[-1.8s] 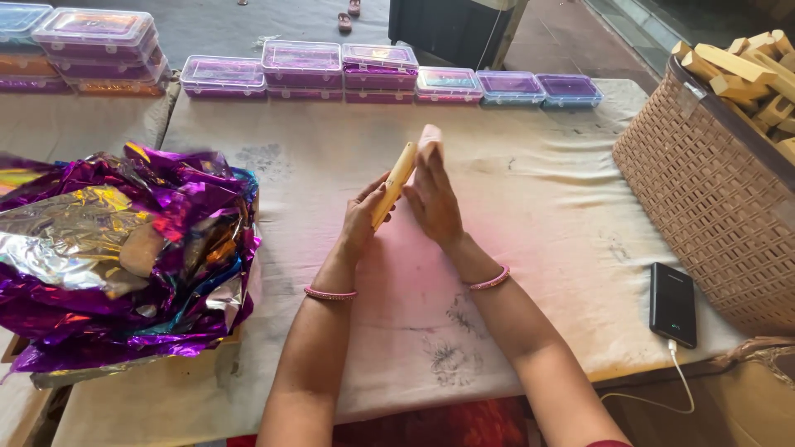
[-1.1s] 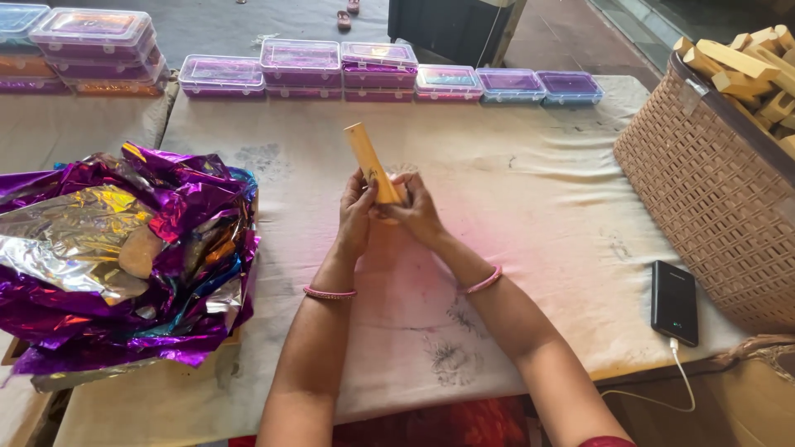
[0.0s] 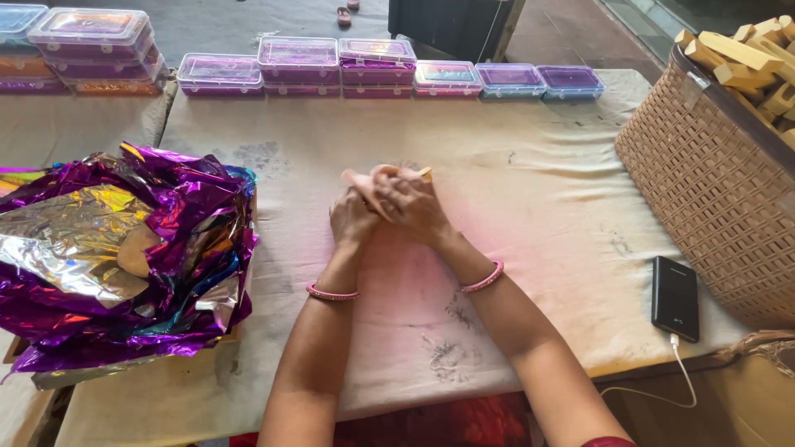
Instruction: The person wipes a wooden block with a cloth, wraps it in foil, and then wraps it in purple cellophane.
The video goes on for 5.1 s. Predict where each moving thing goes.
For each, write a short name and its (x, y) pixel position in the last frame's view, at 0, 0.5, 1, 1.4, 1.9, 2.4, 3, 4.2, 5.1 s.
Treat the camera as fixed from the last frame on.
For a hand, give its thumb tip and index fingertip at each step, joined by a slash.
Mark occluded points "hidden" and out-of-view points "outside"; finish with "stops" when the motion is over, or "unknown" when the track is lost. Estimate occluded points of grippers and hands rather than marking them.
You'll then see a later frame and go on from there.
wooden block case: (397, 189) (400, 190) (396, 192) (396, 192) (399, 191) (399, 190) (402, 197) (389, 172) (392, 172)
pale pink cloth: (375, 185) (373, 193) (399, 173) (409, 170) (392, 185) (391, 183) (417, 171) (384, 173) (396, 171)
left hand: (386, 200)/(365, 189) (379, 192)/(367, 182) (395, 210)/(371, 196) (396, 209)/(372, 197) (394, 207)/(375, 193) (383, 208)/(371, 195) (402, 208)/(394, 185) (368, 185)/(384, 178) (365, 183)/(381, 173)
right hand: (382, 200)/(377, 181) (378, 209)/(374, 197) (400, 190)/(401, 165) (417, 181)/(417, 162) (391, 197)/(389, 175) (380, 206)/(375, 183) (428, 176)/(427, 170) (405, 194)/(403, 176) (380, 210)/(368, 189)

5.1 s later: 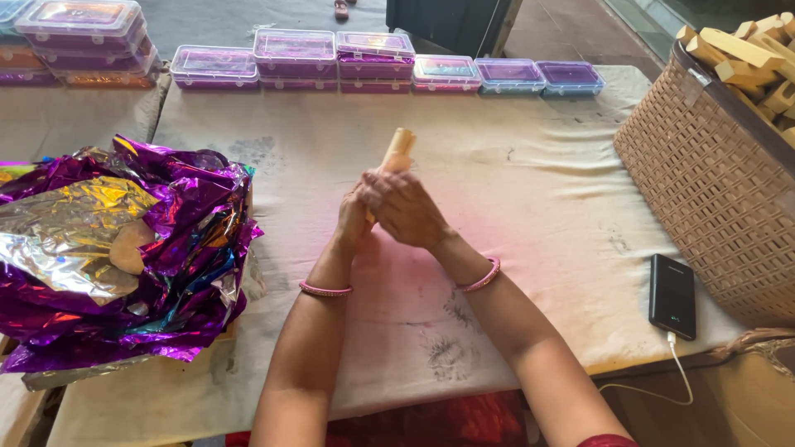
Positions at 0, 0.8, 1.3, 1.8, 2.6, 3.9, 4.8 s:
wooden block case: (390, 169) (379, 171) (399, 184) (402, 199) (356, 163) (397, 192) (398, 198)
pale pink cloth: (395, 169) (412, 168) (439, 160) (435, 156) (380, 209) (440, 170) (418, 205)
left hand: (363, 180)/(379, 170) (362, 179)/(374, 164) (382, 188)/(398, 175) (397, 189)/(408, 183) (352, 175)/(344, 154) (391, 212)/(376, 195) (397, 208)/(392, 184)
right hand: (378, 208)/(366, 186) (382, 195)/(390, 156) (422, 167)/(419, 144) (404, 176)/(412, 155) (363, 211)/(370, 178) (418, 179)/(419, 165) (408, 181)/(413, 177)

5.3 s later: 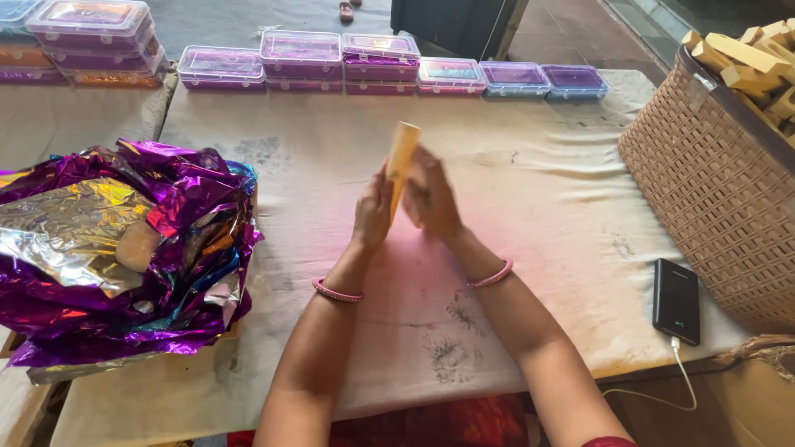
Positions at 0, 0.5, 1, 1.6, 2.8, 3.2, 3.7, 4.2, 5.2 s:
wooden block case: (397, 169) (407, 203) (372, 174) (384, 170) (374, 168) (386, 179) (353, 173) (400, 190) (408, 189)
pale pink cloth: (419, 186) (441, 158) (393, 206) (383, 182) (384, 182) (399, 189) (392, 208) (439, 175) (407, 179)
left hand: (388, 179)/(386, 159) (402, 193)/(416, 184) (356, 181)/(365, 163) (385, 201)/(389, 181) (339, 174)/(371, 165) (376, 183)/(374, 161) (352, 171)/(323, 152) (392, 205)/(383, 178) (391, 208)/(360, 159)
right hand: (412, 186)/(413, 156) (423, 171)/(439, 140) (382, 206)/(371, 186) (366, 223)/(356, 191) (365, 213)/(358, 179) (384, 184)/(403, 155) (378, 212)/(372, 177) (435, 181)/(427, 170) (385, 195)/(378, 176)

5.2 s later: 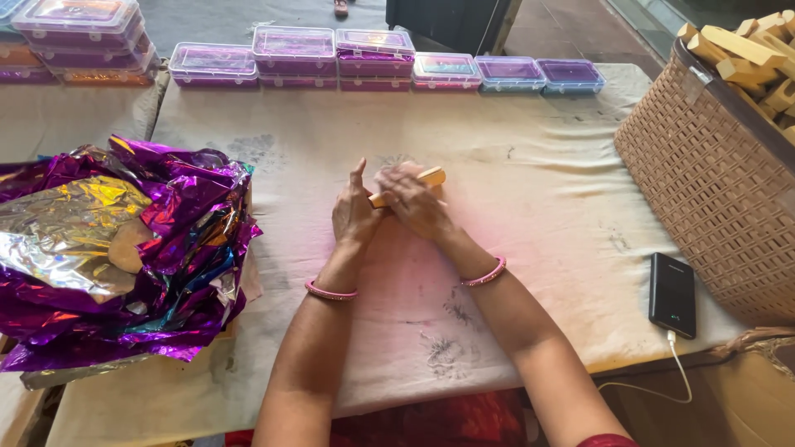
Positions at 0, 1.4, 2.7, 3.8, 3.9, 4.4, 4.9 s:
wooden block case: (409, 187) (412, 184) (427, 191) (409, 184) (409, 188) (382, 198) (331, 231)
pale pink cloth: (407, 178) (411, 183) (446, 191) (449, 168) (447, 165) (408, 212) (408, 212)
left hand: (392, 207)/(360, 158) (373, 200)/(356, 154) (415, 206)/(417, 180) (405, 201)/(398, 173) (401, 204)/(394, 182) (353, 133)/(321, 100) (138, 221)/(18, 183)
right hand: (385, 194)/(378, 175) (377, 202)/(369, 185) (449, 147)/(443, 162) (445, 160)/(459, 145) (437, 162)/(453, 145) (418, 171)/(418, 163) (302, 242)/(301, 236)

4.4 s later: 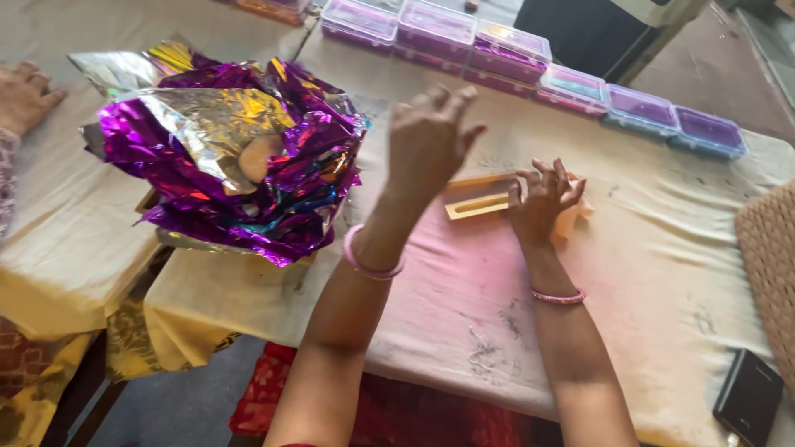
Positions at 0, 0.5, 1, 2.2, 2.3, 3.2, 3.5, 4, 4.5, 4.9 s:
left hand: (487, 128)/(469, 90) (285, 151)/(213, 92) (314, 179)/(258, 112) (291, 169)/(295, 141) (292, 170)/(293, 140) (320, 146)/(293, 134) (317, 139)/(290, 146) (325, 141)/(294, 155) (330, 146)/(303, 152) (333, 139)/(303, 140)
right hand: (516, 183)/(518, 175) (401, 214)/(402, 208) (337, 189)/(338, 181) (339, 196)/(337, 183) (338, 197)/(337, 186) (268, 162)/(258, 147) (220, 170)/(196, 168) (209, 168)/(236, 160) (201, 146)/(227, 147) (226, 145)/(242, 147)

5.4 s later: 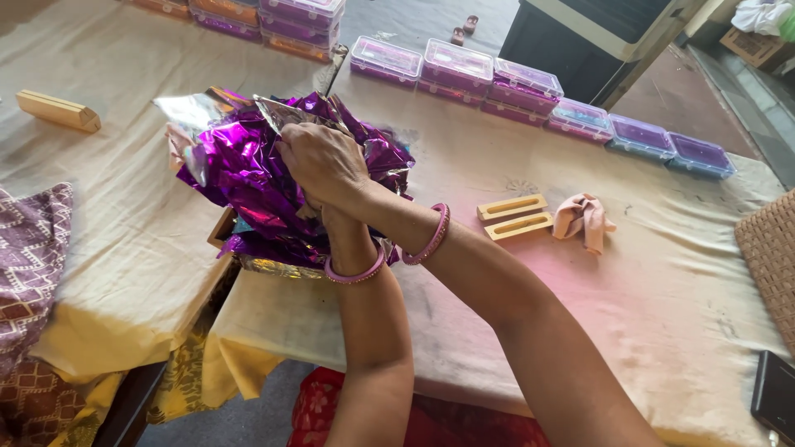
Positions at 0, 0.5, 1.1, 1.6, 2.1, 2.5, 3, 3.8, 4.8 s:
purple and silver foil sheet: hidden hidden hidden (376, 223) (376, 218) (388, 224) (397, 221) (484, 199) (510, 196)
left hand: (337, 162)/(322, 157) (349, 177)/(349, 162) (352, 186)/(327, 164) (354, 171)/(331, 173) (321, 196)/(319, 166) (320, 196)/(317, 164) (320, 196)/(319, 160) (344, 197)/(327, 147) (497, 191)/(493, 174)
right hand: (279, 143)/(293, 150) (376, 181)/(379, 174) (390, 203)/(391, 203) (386, 189)/(377, 170) (401, 206)/(396, 199) (419, 213)/(417, 209) (436, 220)/(434, 216) (562, 215)/(567, 208) (529, 241)/(532, 219)

